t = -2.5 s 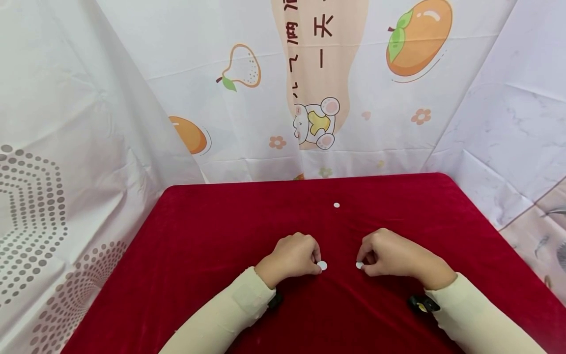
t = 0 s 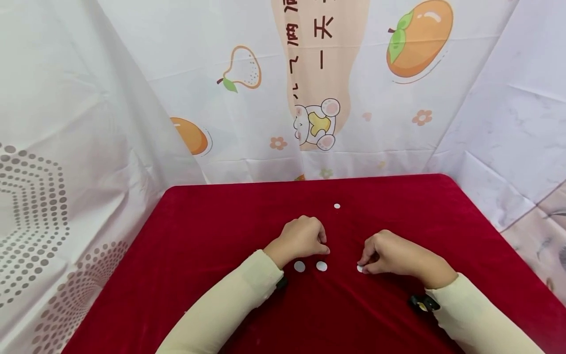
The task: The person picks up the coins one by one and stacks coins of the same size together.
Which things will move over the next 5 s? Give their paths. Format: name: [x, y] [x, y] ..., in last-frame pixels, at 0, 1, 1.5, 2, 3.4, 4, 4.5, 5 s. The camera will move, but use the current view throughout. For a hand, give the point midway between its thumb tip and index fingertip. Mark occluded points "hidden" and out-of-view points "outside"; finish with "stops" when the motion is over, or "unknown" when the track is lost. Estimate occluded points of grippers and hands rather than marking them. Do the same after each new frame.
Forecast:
left hand: [326, 251] [338, 226] [340, 215] [336, 211] [336, 207] [337, 208] [336, 206] [337, 211]

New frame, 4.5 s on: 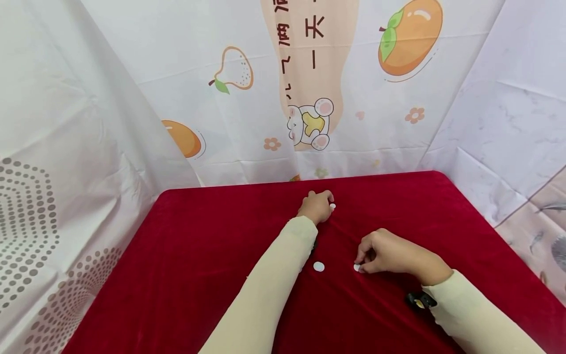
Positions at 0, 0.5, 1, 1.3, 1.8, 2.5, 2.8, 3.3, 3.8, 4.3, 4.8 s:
small silver coin: [333, 206] [333, 208] [333, 208] [333, 210] [337, 215] [346, 228] [346, 235] [346, 247] [348, 259] [352, 263] [355, 266]
left hand: [332, 206] [333, 211] [332, 211] [332, 215] [335, 219] [345, 231] [346, 239] [346, 252] [348, 264] [351, 269] [353, 273]

